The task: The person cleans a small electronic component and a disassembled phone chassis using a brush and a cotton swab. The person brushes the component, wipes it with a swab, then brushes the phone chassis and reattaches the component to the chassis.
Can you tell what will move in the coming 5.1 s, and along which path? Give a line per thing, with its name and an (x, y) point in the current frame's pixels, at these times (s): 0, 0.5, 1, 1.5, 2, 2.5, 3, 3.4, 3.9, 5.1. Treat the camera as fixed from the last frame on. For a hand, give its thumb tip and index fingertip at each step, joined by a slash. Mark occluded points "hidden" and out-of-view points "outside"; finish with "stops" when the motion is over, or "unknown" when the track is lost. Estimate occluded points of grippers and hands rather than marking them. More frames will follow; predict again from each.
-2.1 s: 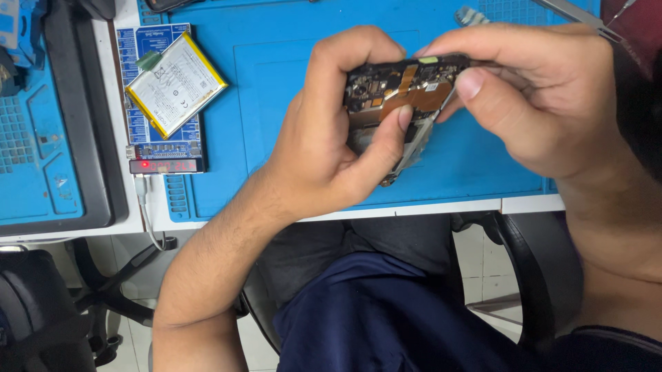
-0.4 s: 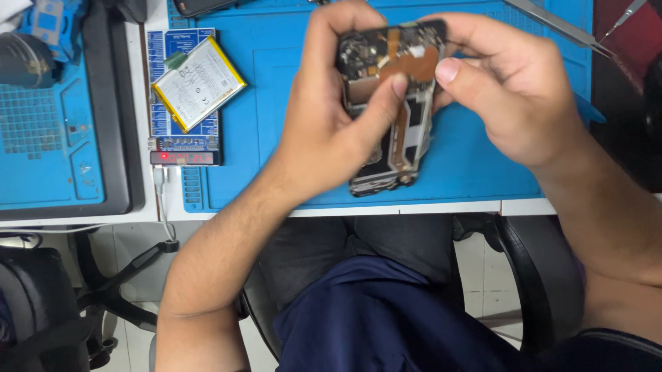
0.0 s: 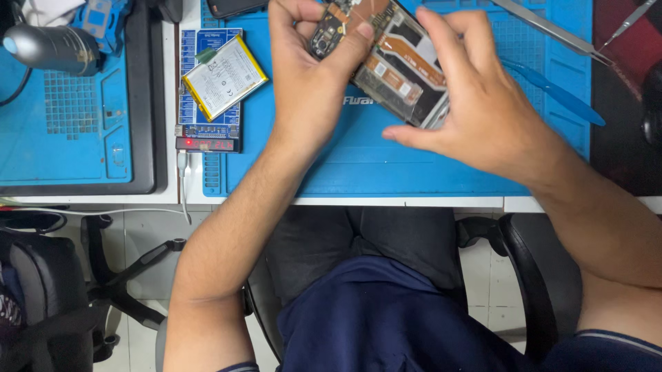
disassembled phone chassis: (391, 60) (393, 61) (416, 59) outside outside outside outside outside outside outside
small black circuit board: hidden (333, 13) (333, 13) (333, 13) (333, 13) (333, 13) (329, 8) (352, 23) outside (340, 41)
black phone back cover: (240, 6) (240, 6) outside outside hidden hidden hidden hidden hidden hidden
left hand: (364, 27)/(325, 11) (357, 47)/outside (270, 18)/outside (268, 12)/outside (279, 21)/outside (273, 10)/outside (273, 7)/outside (274, 12)/outside (274, 15)/outside (280, 24)/outside
right hand: (392, 139)/(422, 12) (420, 113)/(396, 76) (434, 105)/(428, 16) (460, 41)/outside (342, 8)/outside (353, 2)/outside (339, 21)/(348, 13) (373, 23)/(382, 20) outside unknown

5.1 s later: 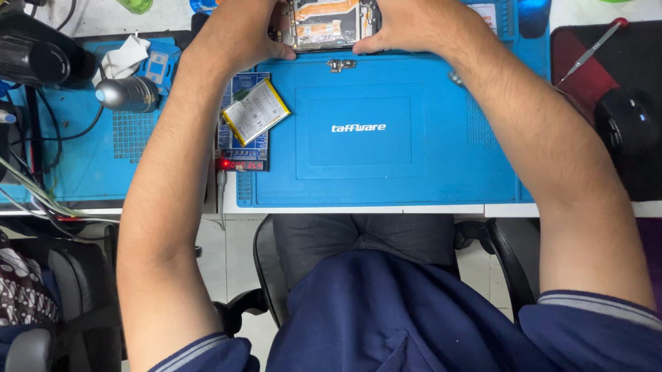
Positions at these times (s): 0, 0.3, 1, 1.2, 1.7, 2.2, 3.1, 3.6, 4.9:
disassembled phone chassis: (325, 22) (333, 22) (309, 59) (312, 57) (296, 49) (343, 60) (347, 63) (350, 65) (355, 68)
small black circuit board: (341, 65) (341, 65) (353, 73) (356, 75) (363, 80) (380, 115) (374, 114) (379, 117) (382, 120)
left hand: (293, 57)/(282, 13) (288, 29)/outside (314, 95)/(282, 24) (317, 96)/(285, 24) (303, 80)/(267, 17) (348, 91)/(311, 37) (350, 124)/(315, 49) (354, 130)/(315, 54) (364, 127)/(328, 53)

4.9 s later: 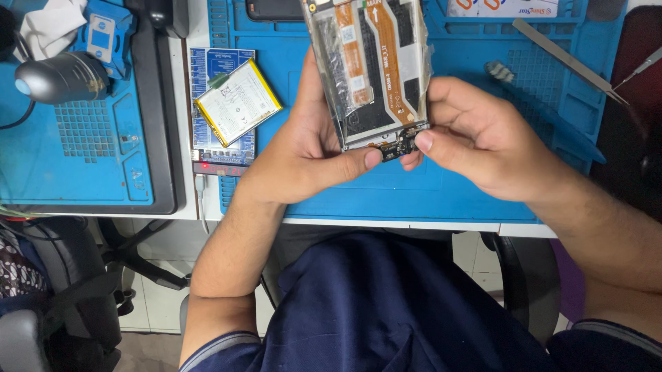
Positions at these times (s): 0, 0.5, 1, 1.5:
small black circuit board: (399, 146) (398, 143) (396, 138) (393, 131)
left hand: (376, 158)/(331, 37) (368, 153)/(330, 40) (371, 155)/(327, 39) (369, 143)/(316, 30)

